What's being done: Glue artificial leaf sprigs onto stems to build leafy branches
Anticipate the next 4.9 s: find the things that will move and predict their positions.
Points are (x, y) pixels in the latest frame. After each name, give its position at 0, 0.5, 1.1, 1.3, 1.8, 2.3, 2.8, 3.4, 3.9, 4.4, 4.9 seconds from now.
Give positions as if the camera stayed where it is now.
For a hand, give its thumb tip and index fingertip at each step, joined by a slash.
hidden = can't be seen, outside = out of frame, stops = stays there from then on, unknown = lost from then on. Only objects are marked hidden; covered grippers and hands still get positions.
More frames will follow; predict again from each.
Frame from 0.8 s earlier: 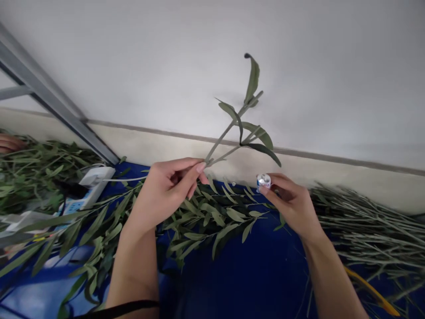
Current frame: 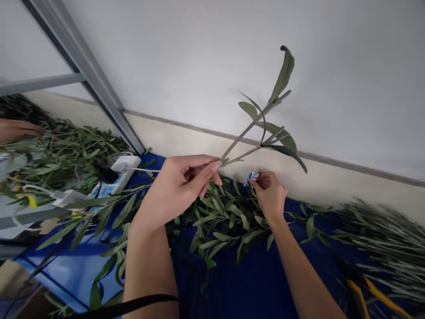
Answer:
forked artificial stem with leaves: (221, 161) (211, 164) (181, 160) (177, 163) (173, 165) (188, 165) (242, 172) (295, 185) (301, 190) stops
small green leaf sprig: hidden hidden hidden hidden hidden (202, 194) (289, 208) (342, 223) (349, 221) stops
left hand: (224, 166)/(221, 185) (214, 169)/(210, 188) (182, 164)/(185, 179) (178, 167)/(179, 183) (175, 170)/(175, 185) (189, 170)/(189, 186) (241, 177)/(237, 192) (296, 192)/(288, 205) (304, 197)/(294, 208) stops
right hand: (249, 179)/(258, 180) (251, 182)/(264, 186) (212, 180)/(209, 178) (204, 185)/(199, 183) (176, 225)/(175, 212) (186, 197)/(183, 197) (281, 191)/(274, 184) (335, 211)/(338, 205) (335, 205)/(343, 202) (334, 205)/(344, 204) (334, 203)/(365, 212)

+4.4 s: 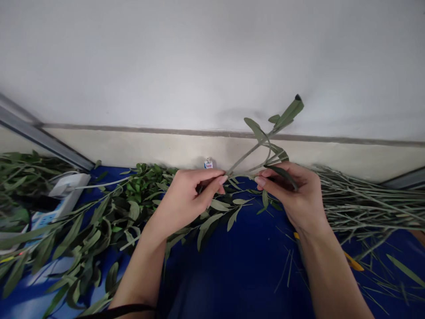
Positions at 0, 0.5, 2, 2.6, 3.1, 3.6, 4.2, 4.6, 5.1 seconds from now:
forked artificial stem with leaves: (228, 174) (228, 175) (230, 175) (229, 173) (224, 165) (231, 171) (234, 174) (234, 175) (231, 173)
small green leaf sprig: (266, 192) (266, 191) (267, 188) (267, 191) (269, 183) (272, 175) (273, 182) stops
left hand: (227, 180)/(227, 192) (226, 182)/(226, 191) (227, 184)/(225, 197) (227, 181)/(227, 191) (224, 173)/(225, 181) (231, 178)/(232, 185) (234, 183)/(229, 199) (234, 184)/(228, 202) (231, 180)/(227, 195)
right hand: (256, 180)/(262, 176) (255, 178)/(278, 179) (253, 178)/(280, 187) (253, 177)/(280, 183) (254, 173)/(256, 160) (253, 173)/(259, 171) (254, 179)/(261, 175) (253, 181)/(263, 176) (252, 177)/(260, 173)

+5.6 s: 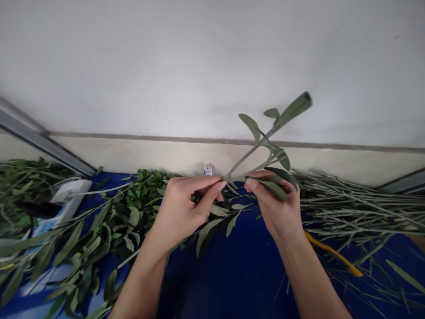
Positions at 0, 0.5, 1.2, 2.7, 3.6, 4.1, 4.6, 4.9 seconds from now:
forked artificial stem with leaves: (226, 179) (228, 180) (231, 180) (235, 184) (225, 188) stops
small green leaf sprig: (268, 187) (258, 191) (270, 190) (262, 195) (239, 178) (238, 182) hidden hidden
left hand: (225, 186)/(227, 194) (227, 185)/(224, 202) (227, 186)/(230, 194) (231, 191)/(227, 208) (225, 188)/(221, 203) (224, 189)/(221, 202) (226, 193)/(222, 191) (225, 193)/(218, 193)
right hand: (248, 183)/(254, 178) (253, 192)/(257, 181) (257, 180)/(256, 185) (254, 192)/(266, 186) (243, 189)/(256, 194) (245, 188)/(256, 190) (267, 174)/(271, 171) (287, 167)/(284, 171)

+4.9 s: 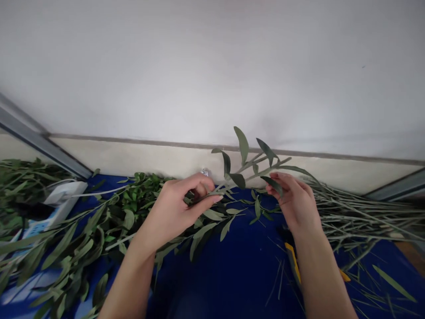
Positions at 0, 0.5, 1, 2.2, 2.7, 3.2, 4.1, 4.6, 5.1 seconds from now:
forked artificial stem with leaves: (219, 189) (213, 189) (213, 184) (207, 185) (215, 183) (214, 183) (217, 186) (167, 180) (160, 184)
left hand: (219, 196)/(212, 196) (216, 194)/(209, 192) (214, 190)/(206, 194) (204, 189)/(205, 191) (208, 182)/(211, 190) (208, 181)/(208, 192) (206, 185)/(214, 186) (168, 181)/(172, 182) (159, 182)/(153, 175)
right hand: (278, 173)/(275, 177) (274, 177)/(277, 177) (296, 167)/(295, 175) (295, 171)/(285, 172) (277, 185)/(280, 177) (276, 184)/(279, 182) (268, 182)/(270, 181) (240, 175)/(242, 176) unknown

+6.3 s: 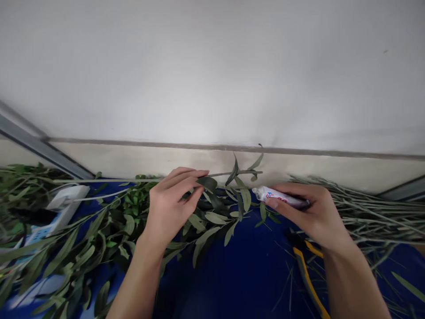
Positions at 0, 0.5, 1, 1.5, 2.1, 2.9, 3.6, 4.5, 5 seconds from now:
forked artificial stem with leaves: (203, 179) (203, 177) (203, 177) (204, 178) (204, 178) (203, 178) (199, 176) (150, 183) (148, 185)
small glue tube: (279, 198) (276, 199) (273, 200) (272, 200) (272, 201) (274, 201) (271, 199) (201, 182) (202, 185)
left hand: (200, 183)/(207, 191) (203, 183)/(209, 186) (203, 184)/(209, 187) (203, 184)/(210, 189) (200, 185)/(211, 191) (200, 185)/(211, 191) (196, 183)/(206, 189) (145, 185)/(150, 190) (145, 187)/(149, 191)
right hand: (265, 199)/(267, 203) (263, 200)/(263, 207) (263, 202)/(261, 206) (262, 202)/(261, 203) (262, 204)/(261, 203) (262, 205)/(262, 203) (268, 203)/(262, 200) (204, 178)/(207, 176) (205, 183)/(209, 181)

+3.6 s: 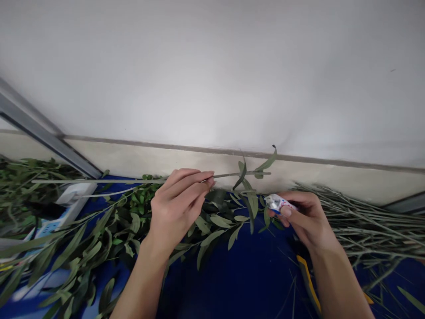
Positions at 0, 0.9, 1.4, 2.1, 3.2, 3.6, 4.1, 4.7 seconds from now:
forked artificial stem with leaves: (210, 179) (162, 183) (160, 185) (182, 186) (230, 192) (224, 185) (227, 185) (229, 185)
small glue tube: (280, 205) (208, 185) (208, 187) (211, 177) stops
small green leaf sprig: hidden hidden hidden (262, 211) (284, 206) (337, 213) (316, 230) (312, 214)
left hand: (207, 186)/(217, 192) (157, 185)/(162, 190) (157, 186)/(161, 191) (178, 186)/(182, 191) (227, 192)/(230, 200) (220, 191)/(229, 199) (221, 191)/(236, 196) (223, 192)/(237, 196)
right hand: (276, 208)/(269, 205) (211, 180)/(213, 178) (211, 186)/(214, 184) (256, 184)/(260, 178) (284, 193)/(282, 192) (323, 192)/(319, 182) (290, 210)/(287, 211) (284, 208)/(301, 205)

